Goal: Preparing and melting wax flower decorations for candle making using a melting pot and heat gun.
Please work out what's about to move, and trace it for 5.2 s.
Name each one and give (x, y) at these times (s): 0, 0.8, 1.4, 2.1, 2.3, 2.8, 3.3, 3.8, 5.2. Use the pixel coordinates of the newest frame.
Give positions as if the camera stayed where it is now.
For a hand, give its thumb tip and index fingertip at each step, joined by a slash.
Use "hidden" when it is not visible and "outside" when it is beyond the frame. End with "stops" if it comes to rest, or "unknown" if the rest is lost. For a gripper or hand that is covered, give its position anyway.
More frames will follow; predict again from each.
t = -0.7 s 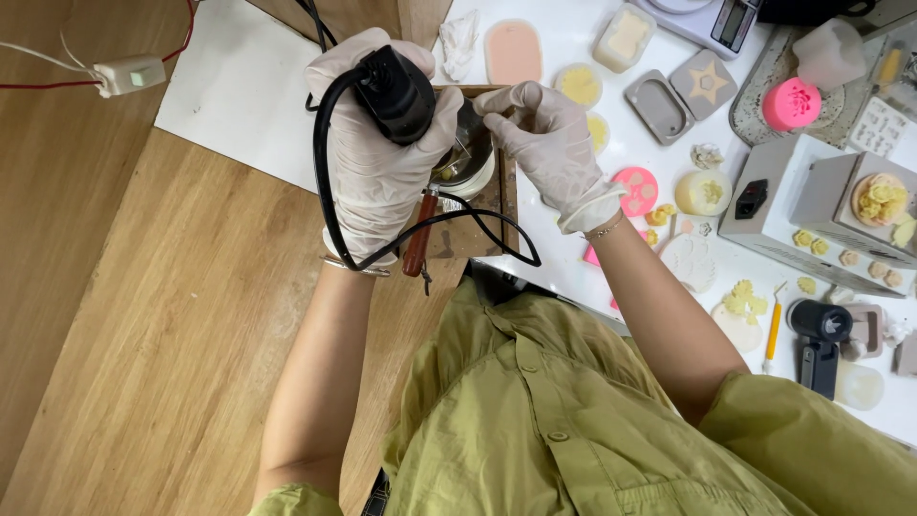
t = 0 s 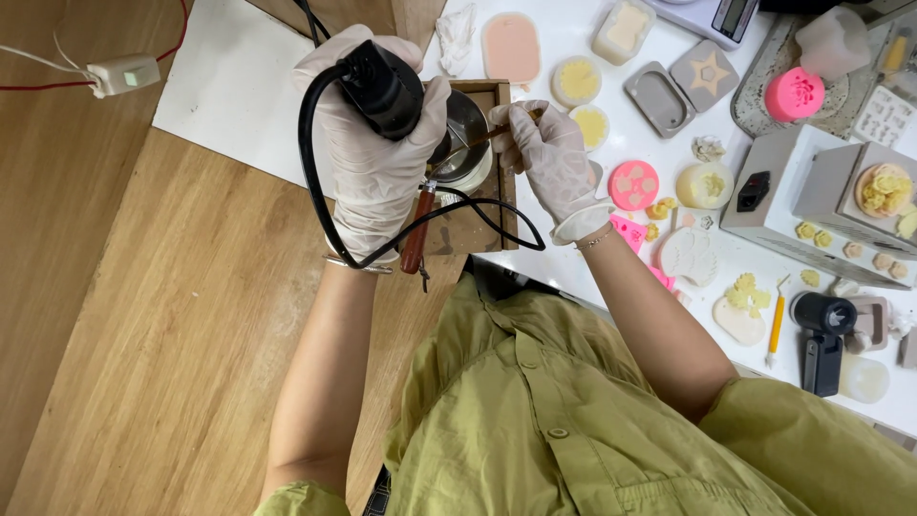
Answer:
black heat gun with red tip: (388, 95) (386, 95) (385, 94) (387, 94) (390, 96) (397, 119) (440, 151) (435, 141) (425, 141)
small brown stirring spoon: (493, 133) (492, 132) (491, 131) (491, 131) (491, 131) (477, 150) (512, 170) (502, 150) (495, 177)
left hand: (449, 81)/(394, 64) (448, 81)/(374, 60) (448, 81)/(404, 72) (449, 81)/(384, 63) (452, 86)/(405, 73) (458, 101)/(426, 94) (496, 131)/(456, 124) (494, 125)/(446, 113) (485, 120)/(448, 123)
right hand: (515, 110)/(497, 120) (514, 107)/(498, 119) (511, 107)/(498, 117) (509, 109)/(496, 118) (510, 107)/(497, 117) (497, 139)/(482, 139) (534, 152)/(527, 152) (526, 149)/(514, 149) (517, 166)/(504, 163)

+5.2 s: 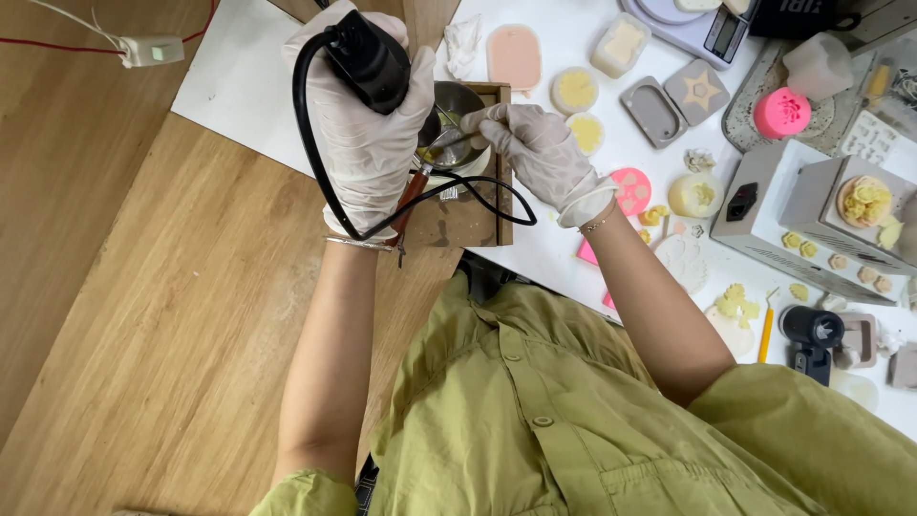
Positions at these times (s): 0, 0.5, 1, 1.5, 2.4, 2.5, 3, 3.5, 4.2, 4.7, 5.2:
black heat gun with red tip: (375, 69) (388, 72) (378, 64) (385, 68) (379, 66) (381, 68) (380, 64) (371, 65) (305, 74) (177, 216) (275, 191)
small brown stirring spoon: (463, 138) (486, 138) (476, 110) (489, 131) (476, 116) (485, 128) (478, 135) (475, 114) (501, 98) (470, 110) (461, 122)
left hand: (436, 54)/(396, 50) (443, 59)/(405, 54) (439, 48)/(376, 17) (440, 56)/(393, 37) (437, 52)/(384, 27) (440, 52)/(387, 34) (440, 48)/(373, 16) (430, 52)/(374, 22) (344, 31)/(215, 5) (236, 222)/(187, 165) (307, 226)/(339, 211)
right hand: (484, 126)/(473, 125) (501, 117)/(506, 133) (496, 114)/(488, 104) (510, 127)/(499, 119) (499, 118)/(492, 117) (496, 117)/(500, 128) (485, 123)/(496, 132) (496, 120)/(506, 129) (530, 92)/(522, 91) (493, 120)/(500, 120) (487, 119)/(487, 125)

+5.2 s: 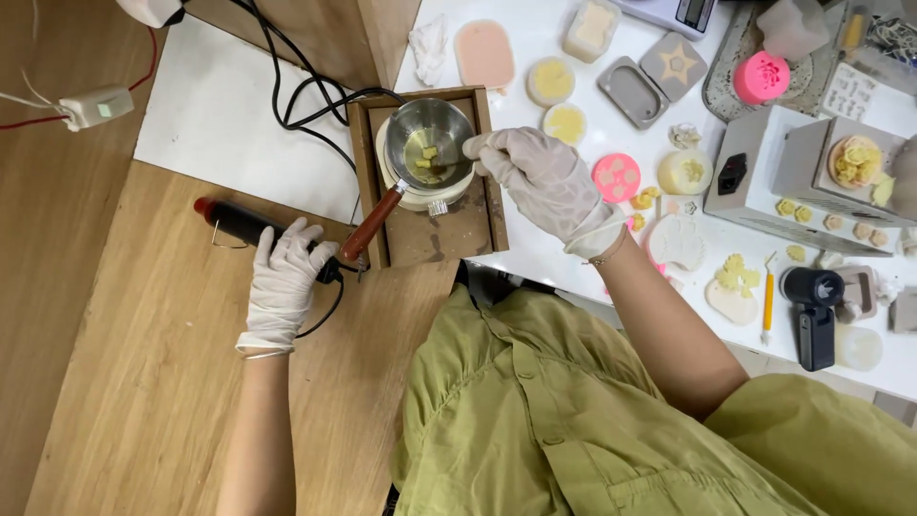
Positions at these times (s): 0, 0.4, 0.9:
black heat gun with red tip: (264, 235) (252, 218) (252, 218)
small brown stirring spoon: (458, 161) (475, 147) (474, 133)
left hand: (302, 266)/(333, 246) (284, 229)/(281, 214) (397, 201)/(408, 222)
right hand: (486, 156)/(486, 160) (510, 131)/(498, 138) (508, 102)/(499, 119)

